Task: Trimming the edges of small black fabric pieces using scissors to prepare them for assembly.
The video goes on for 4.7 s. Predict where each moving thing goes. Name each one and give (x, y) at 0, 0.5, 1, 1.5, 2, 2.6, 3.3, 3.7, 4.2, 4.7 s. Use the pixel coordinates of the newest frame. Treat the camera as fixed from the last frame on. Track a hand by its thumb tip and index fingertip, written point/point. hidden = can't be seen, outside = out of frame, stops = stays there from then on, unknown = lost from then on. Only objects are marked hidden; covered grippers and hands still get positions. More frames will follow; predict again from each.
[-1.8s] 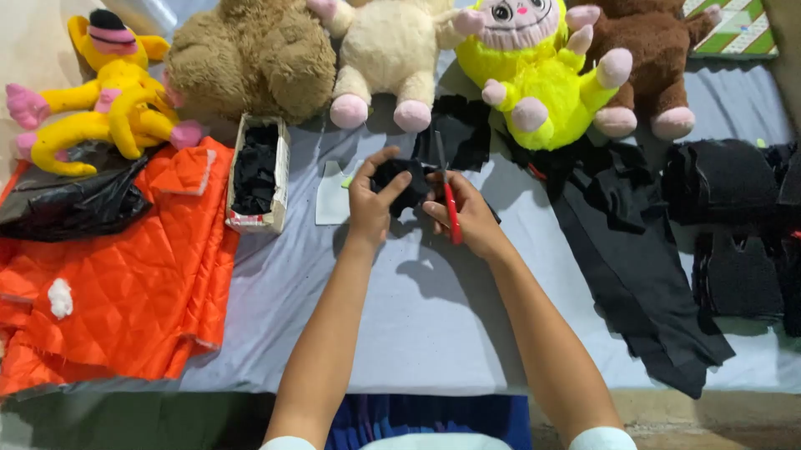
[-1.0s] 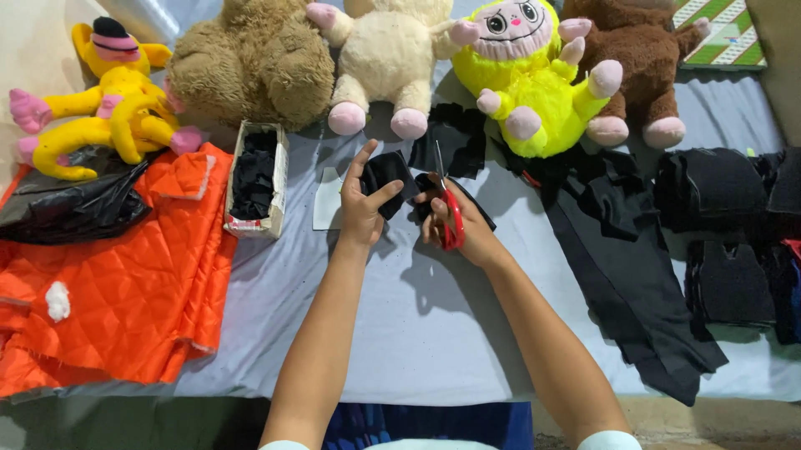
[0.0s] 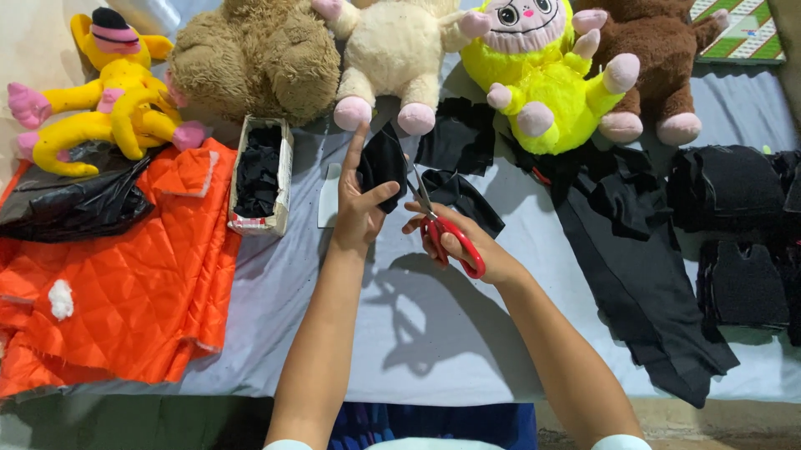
left hand: (400, 185)/(362, 124) (399, 185)/(362, 124) (403, 189)/(366, 123) (390, 184)/(353, 117) (395, 183)/(355, 114) (389, 183)/(348, 115) stops
right hand: (440, 235)/(405, 202) (431, 234)/(399, 212) (431, 227)/(409, 204) (430, 226)/(411, 204) (429, 227)/(413, 206) (426, 228)/(415, 207) (424, 230)/(415, 206) (423, 232)/(414, 205) (423, 232)/(417, 203) (433, 215)/(427, 196)

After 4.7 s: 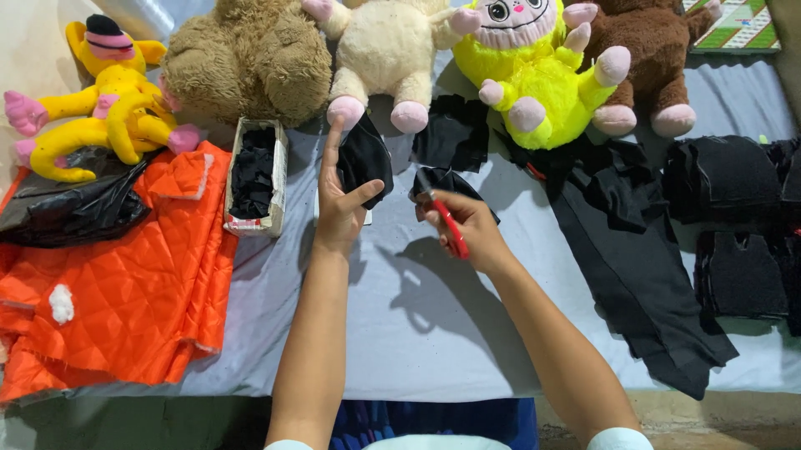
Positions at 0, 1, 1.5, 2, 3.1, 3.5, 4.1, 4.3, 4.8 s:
red-handled scissors: (442, 214) (476, 192) (434, 233) (435, 231) (440, 218) stops
small black fabric piece: (365, 161) (388, 184) (373, 171) (381, 172) (404, 178) stops
left hand: (381, 179)/(333, 113) (383, 166)/(382, 142) (392, 180)/(362, 127) (389, 179)/(370, 129) (413, 190)/(384, 131) (419, 193)/(385, 133) stops
right hand: (426, 212)/(420, 193) (450, 195)/(451, 182) (422, 234)/(409, 248) (421, 233)/(411, 244) (424, 220)/(419, 233) (422, 221)/(424, 233) (422, 222)/(428, 234) stops

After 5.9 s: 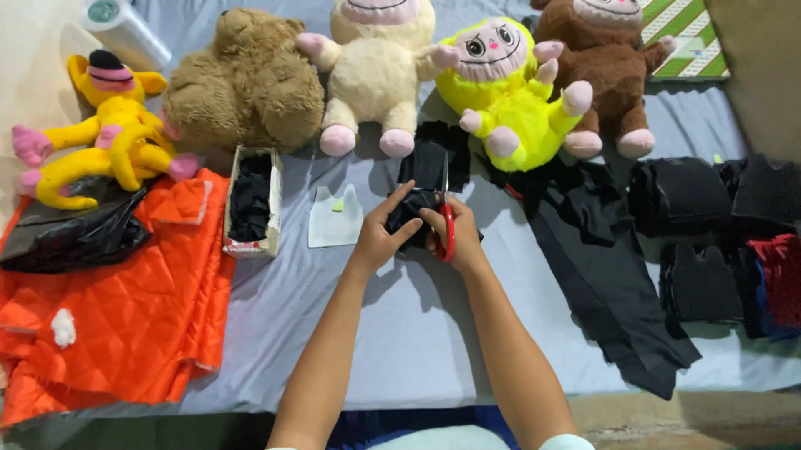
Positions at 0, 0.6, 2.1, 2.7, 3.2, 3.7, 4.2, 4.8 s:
red-handled scissors: (446, 210) (449, 213) (437, 234) stops
small black fabric piece: (413, 217) (408, 225) (397, 208) stops
left hand: (420, 221)/(412, 182) (400, 212)/(418, 201) (413, 212)/(407, 177) (413, 218)/(408, 179) (413, 220)/(408, 181) (413, 217)/(404, 172) stops
right hand: (423, 211)/(425, 206) (424, 214)/(429, 211) (416, 233)/(423, 255) (417, 229)/(422, 254) stops

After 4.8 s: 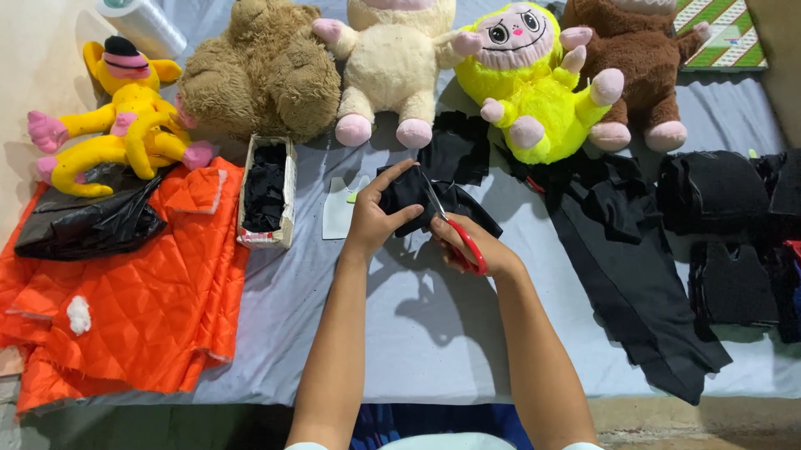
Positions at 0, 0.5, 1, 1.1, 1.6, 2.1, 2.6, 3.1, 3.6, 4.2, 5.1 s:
red-handled scissors: (449, 221) (449, 223) (448, 222) (448, 222) (448, 223) (449, 221) (449, 218) (449, 220) (447, 219) (484, 209) (514, 189)
small black fabric piece: (404, 199) (410, 201) (410, 199) (411, 200) (411, 201) (410, 200) (414, 199) (415, 201) (414, 202) (447, 193) (478, 208)
left hand: (425, 207)/(411, 159) (432, 211)/(419, 163) (432, 208)/(419, 159) (434, 206)/(420, 157) (434, 209)/(418, 158) (433, 209)/(419, 157) (439, 211)/(423, 157) (438, 212)/(423, 159) (438, 212)/(421, 158) (426, 196)/(419, 161) (392, 179)/(395, 178)
right hand: (431, 216)/(436, 242) (428, 219)/(439, 244) (426, 217)/(439, 241) (426, 218)/(439, 241) (425, 218)/(438, 239) (426, 214)/(438, 240) (427, 209)/(436, 235) (425, 213)/(439, 237) (427, 216)/(436, 239) (467, 194)/(470, 188) (495, 179)/(501, 183)

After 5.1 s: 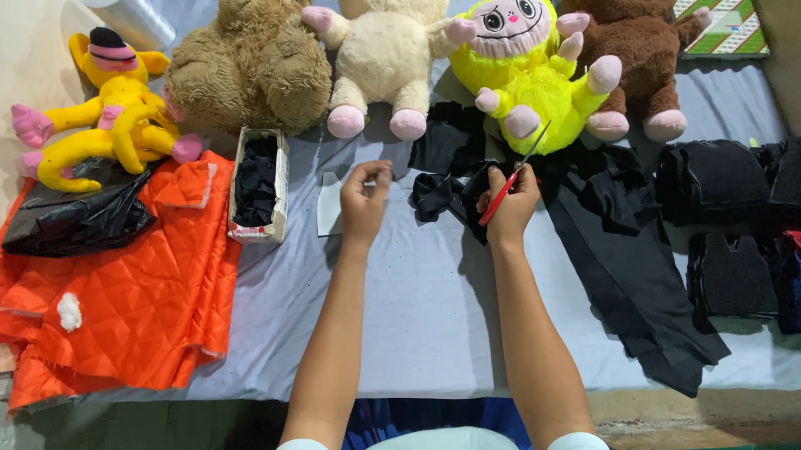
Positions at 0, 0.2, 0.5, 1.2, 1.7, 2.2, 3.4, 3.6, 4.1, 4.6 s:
red-handled scissors: (511, 180) (511, 181) (510, 180) (504, 180) (472, 194) stops
small black fabric piece: (474, 200) (475, 201) (474, 200) (473, 205) (424, 202) (418, 192) (432, 227) (430, 223) (415, 199) (417, 194)
left hand: (387, 170)/(389, 170) (369, 164)/(371, 164) (381, 169)/(379, 166) (366, 159)/(361, 149) (415, 185)/(422, 186) (389, 170)/(419, 173) (433, 220)/(439, 211) (435, 218)/(439, 209) (395, 183)/(400, 205) (399, 182)/(411, 189)
right hand: (491, 169)/(497, 174) (491, 171)/(497, 176) (490, 170)/(495, 175) (478, 174)/(485, 173) (445, 197)/(445, 189) (446, 185)/(444, 185) (449, 203)/(440, 191) (445, 193)/(438, 186) (445, 191)/(447, 189) (445, 179)/(435, 182)

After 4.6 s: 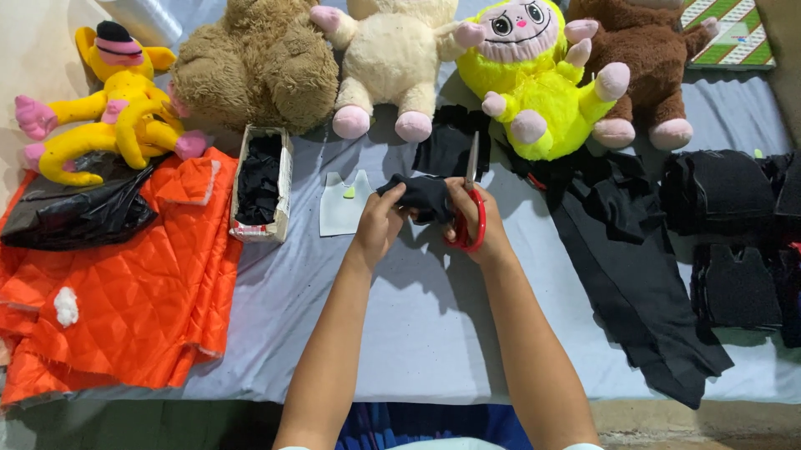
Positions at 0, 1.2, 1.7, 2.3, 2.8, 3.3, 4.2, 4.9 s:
red-handled scissors: (472, 196) (477, 193) (473, 195) (469, 197) (469, 201) (478, 194) (490, 194) (487, 191)
small black fabric piece: (421, 198) (420, 203) (425, 202) (413, 202) (419, 207) (444, 225) (427, 200) (431, 207)
left hand: (403, 185)/(415, 192) (397, 182)/(394, 151) (406, 186)/(416, 170) (398, 183)/(400, 159) (396, 187)/(402, 164) (444, 225)/(450, 222) (407, 191)/(423, 198) (440, 196)/(434, 190)
right hand: (450, 182)/(439, 186) (462, 179)/(447, 181) (445, 190)/(447, 189) (440, 196)/(442, 194) (443, 204)/(443, 198) (451, 189)/(450, 183) (465, 201)/(460, 188) (462, 178)/(460, 179)

